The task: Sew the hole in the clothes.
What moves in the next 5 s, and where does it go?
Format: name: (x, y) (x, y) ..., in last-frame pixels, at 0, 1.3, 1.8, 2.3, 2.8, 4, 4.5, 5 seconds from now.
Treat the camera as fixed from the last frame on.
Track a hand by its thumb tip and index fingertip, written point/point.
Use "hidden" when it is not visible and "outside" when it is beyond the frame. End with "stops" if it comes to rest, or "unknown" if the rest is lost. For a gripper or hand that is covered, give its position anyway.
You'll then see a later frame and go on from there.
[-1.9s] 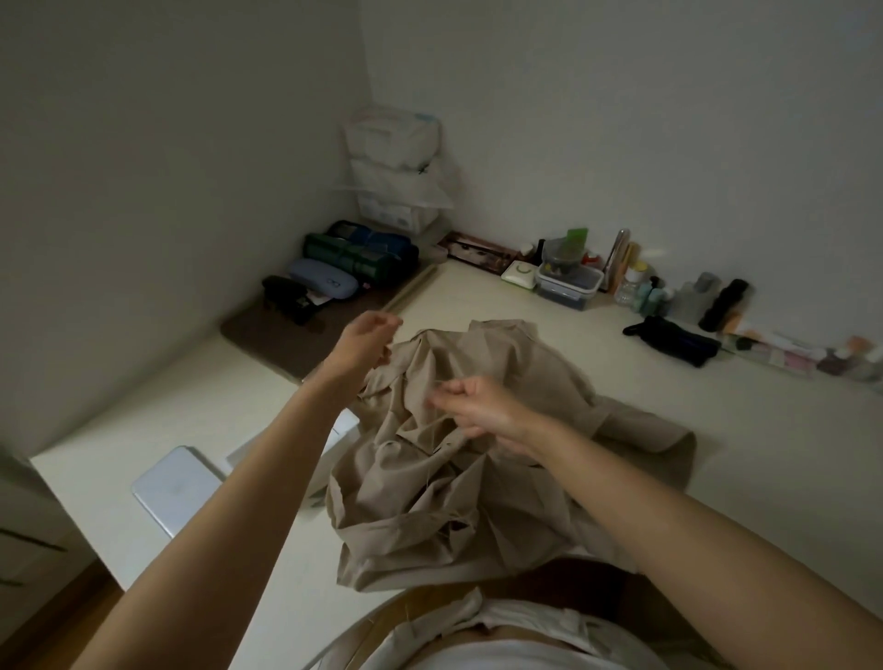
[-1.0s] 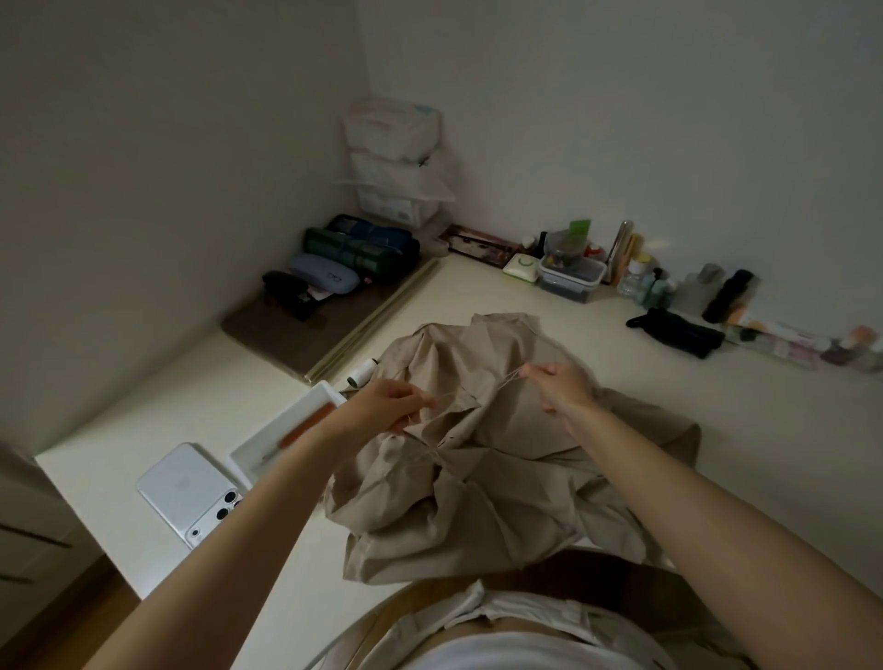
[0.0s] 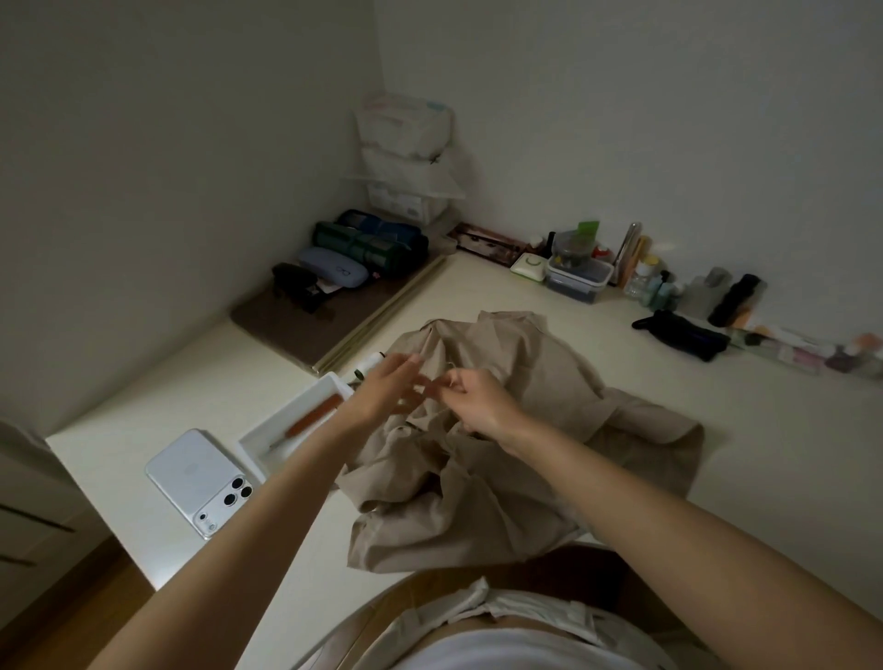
sewing needle with white thread: (444, 373) (470, 374) (468, 384) (479, 384) (508, 358) (458, 395) (457, 407) (454, 404)
left hand: (420, 354)/(430, 365) (437, 388)/(441, 394) (444, 375)/(444, 380) (450, 383)/(451, 391) (445, 383)/(447, 392) (446, 377)/(454, 389) (430, 426)/(438, 403) (440, 400)/(437, 405)
right hand: (428, 381)/(421, 390) (480, 374)/(462, 373) (474, 381)/(462, 385) (485, 382)/(474, 384) (521, 378)/(500, 349) (454, 396)/(452, 407) stops

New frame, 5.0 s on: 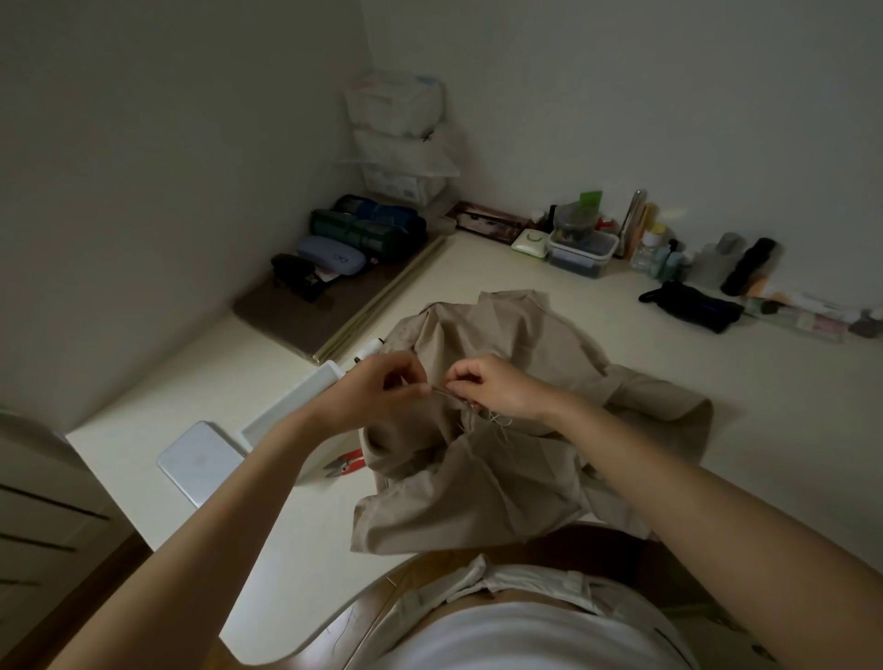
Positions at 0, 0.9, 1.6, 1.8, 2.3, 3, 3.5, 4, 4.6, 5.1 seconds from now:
sewing needle with white thread: (446, 388) (442, 378) (459, 403) (446, 377) (441, 362) (454, 331) (518, 309) (458, 345) (487, 309) (560, 356)
left hand: (431, 385)/(427, 390) (430, 374)/(428, 380) (434, 368)/(439, 381) (432, 359)/(442, 373) (429, 360)/(438, 374) (426, 382)/(425, 388) (451, 342)/(474, 363) (449, 312)/(467, 327) (455, 352)/(480, 371) (439, 317)/(459, 331)
right hand: (444, 383)/(440, 394) (439, 376)/(428, 391) (437, 371)/(434, 365) (439, 368)/(434, 377) (443, 363)/(439, 357) (458, 324)/(442, 333) (524, 312)/(507, 313) (450, 350)/(439, 343) (484, 313)/(472, 321) (556, 351)/(555, 359)

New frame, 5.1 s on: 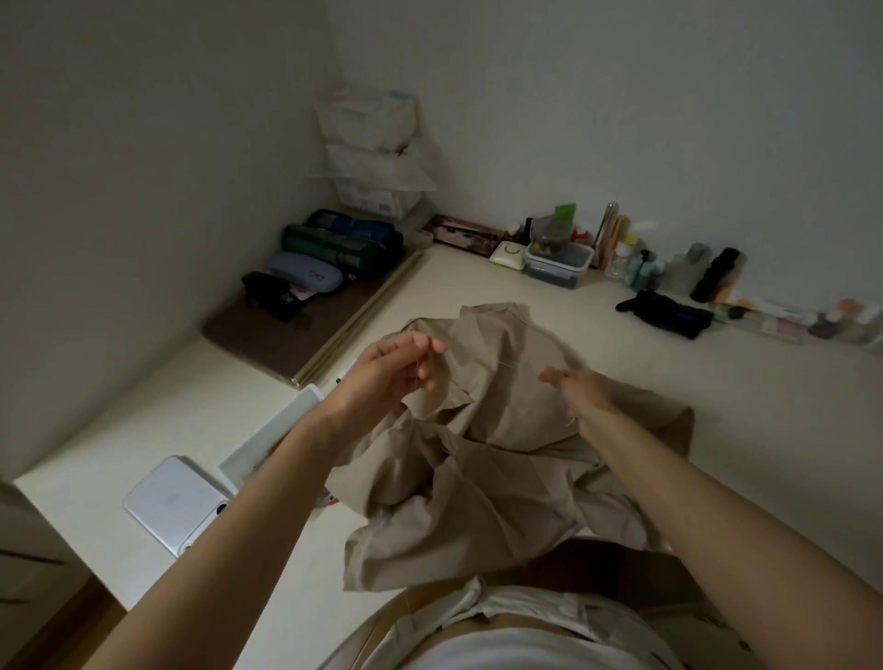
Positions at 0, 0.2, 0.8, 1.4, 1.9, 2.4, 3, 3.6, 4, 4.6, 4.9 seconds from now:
beige garment: (493, 453) (493, 453) (501, 455) (498, 447) (502, 440) (503, 434) stops
sewing needle with white thread: (546, 370) (544, 382) (428, 380) (479, 366) (481, 376) (450, 405) (492, 394) (434, 413) (449, 566) (414, 499) (422, 559)
left hand: (429, 341)/(451, 354) (429, 329)/(450, 338) (441, 328)/(462, 335) (439, 393)/(435, 405) (418, 371)/(422, 384) (421, 369)/(423, 381) (421, 408)/(423, 410) (405, 428)/(414, 432) (369, 467)/(389, 474) (366, 503)/(388, 508) (360, 521)/(384, 522)
right hand: (543, 366)/(541, 373) (540, 377)/(537, 387) (418, 386)/(416, 388) (475, 359)/(476, 380) (485, 367)/(476, 390) (439, 410)/(451, 420) (486, 402)/(499, 412) (432, 421)/(438, 423) (445, 576)/(453, 577) (409, 499)/(416, 507) (417, 574)/(413, 584)

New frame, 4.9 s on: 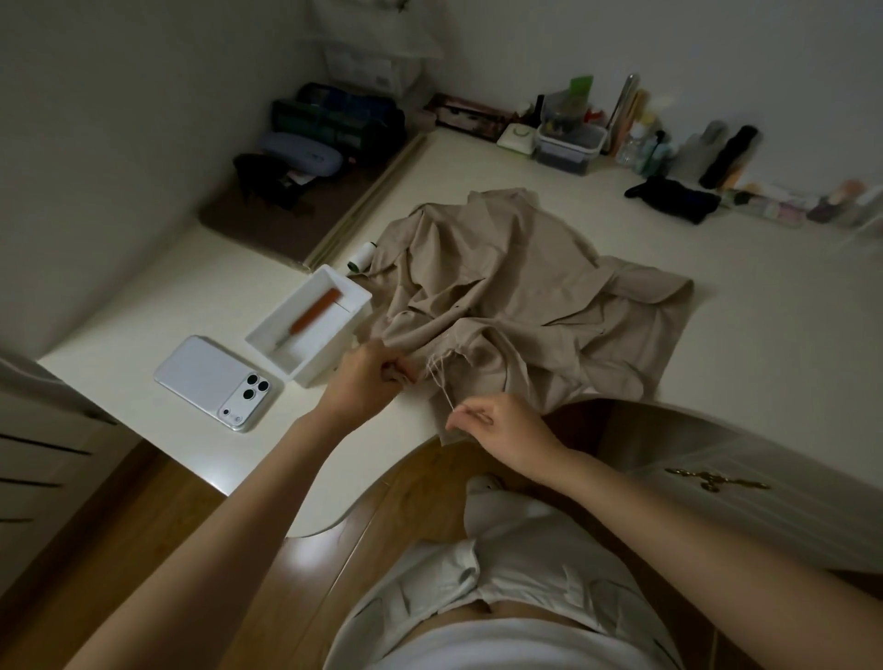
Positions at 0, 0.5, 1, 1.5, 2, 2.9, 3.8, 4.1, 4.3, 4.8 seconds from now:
sewing needle with white thread: (450, 405) (474, 480) (458, 431) (500, 472) (504, 404) (476, 332) (471, 321) (512, 336) (541, 315) (531, 293)
left hand: (389, 379)/(411, 379) (462, 401)/(477, 408) (490, 491)/(511, 508) (432, 443)/(424, 423) (426, 404)/(431, 401) (445, 345)/(444, 337) (452, 294)/(455, 308) (439, 285)/(441, 298) (439, 284)/(440, 295) (448, 282)/(451, 293)
right hand: (446, 416)/(442, 425) (467, 492)/(466, 502) (466, 438)/(449, 459) (505, 481)/(501, 503) (496, 407)/(505, 422) (471, 332)/(479, 344) (471, 327)/(468, 336) (507, 341)/(500, 350) (536, 319)/(526, 333) (534, 287)/(516, 308)

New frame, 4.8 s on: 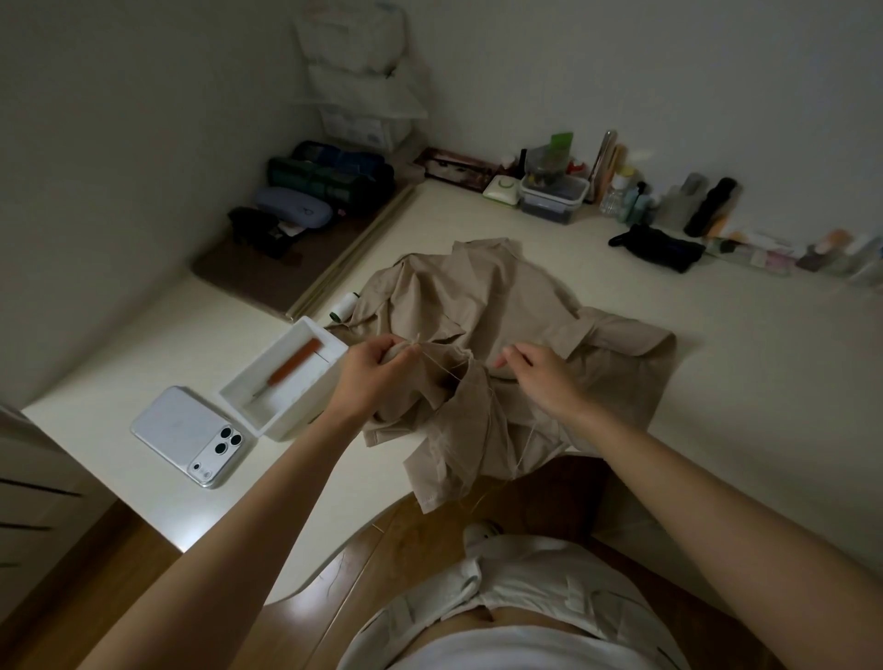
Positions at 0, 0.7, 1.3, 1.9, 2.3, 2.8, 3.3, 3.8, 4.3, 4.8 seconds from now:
sewing needle with white thread: (502, 349) (446, 346) (461, 348) (454, 355) (444, 360) (440, 360) (440, 359) (432, 361) (425, 339) (453, 338)
left hand: (415, 341)/(419, 351) (425, 361)/(430, 356) (435, 366)/(434, 369) (430, 355)/(431, 363) (423, 347)/(424, 350) (425, 350)/(423, 351) (436, 364)/(440, 365) (413, 347)/(419, 347) (424, 345)/(430, 347) (430, 354)/(439, 347)
right hand: (505, 344)/(488, 364) (456, 340)/(440, 352) (471, 341)/(455, 354) (474, 342)/(458, 335) (467, 366)/(449, 364) (455, 367)/(447, 376) (445, 362)/(443, 372) (439, 369)/(434, 373) (437, 358)/(437, 371) (458, 326)/(458, 336)

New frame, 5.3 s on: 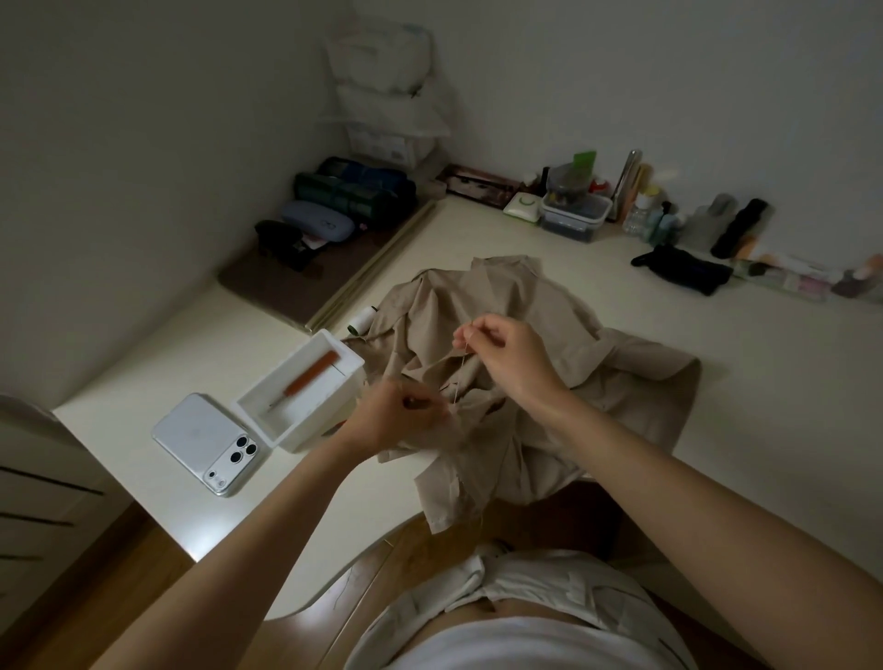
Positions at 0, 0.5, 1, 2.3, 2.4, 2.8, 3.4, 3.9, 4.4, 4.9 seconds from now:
sewing needle with white thread: (462, 338) (501, 310) (477, 311) (540, 323) (509, 305) (465, 331) (509, 309) (487, 308) (536, 289) (491, 310)
left hand: (440, 403)/(451, 401) (454, 372)/(477, 381) (439, 330)/(453, 349) (429, 298)/(447, 315) (443, 309)/(458, 330) (440, 325)/(447, 347) (449, 302)/(461, 318) (436, 319)/(440, 337) (438, 348)/(441, 365) (425, 358)/(436, 346)
right hand: (466, 327)/(454, 336) (498, 324)/(484, 328) (477, 308)/(461, 319) (514, 336)/(512, 334) (487, 318)/(482, 315) (461, 329)/(457, 347) (505, 311)/(502, 313) (482, 307)/(479, 330) (520, 298)/(516, 318) (462, 321)/(460, 315)

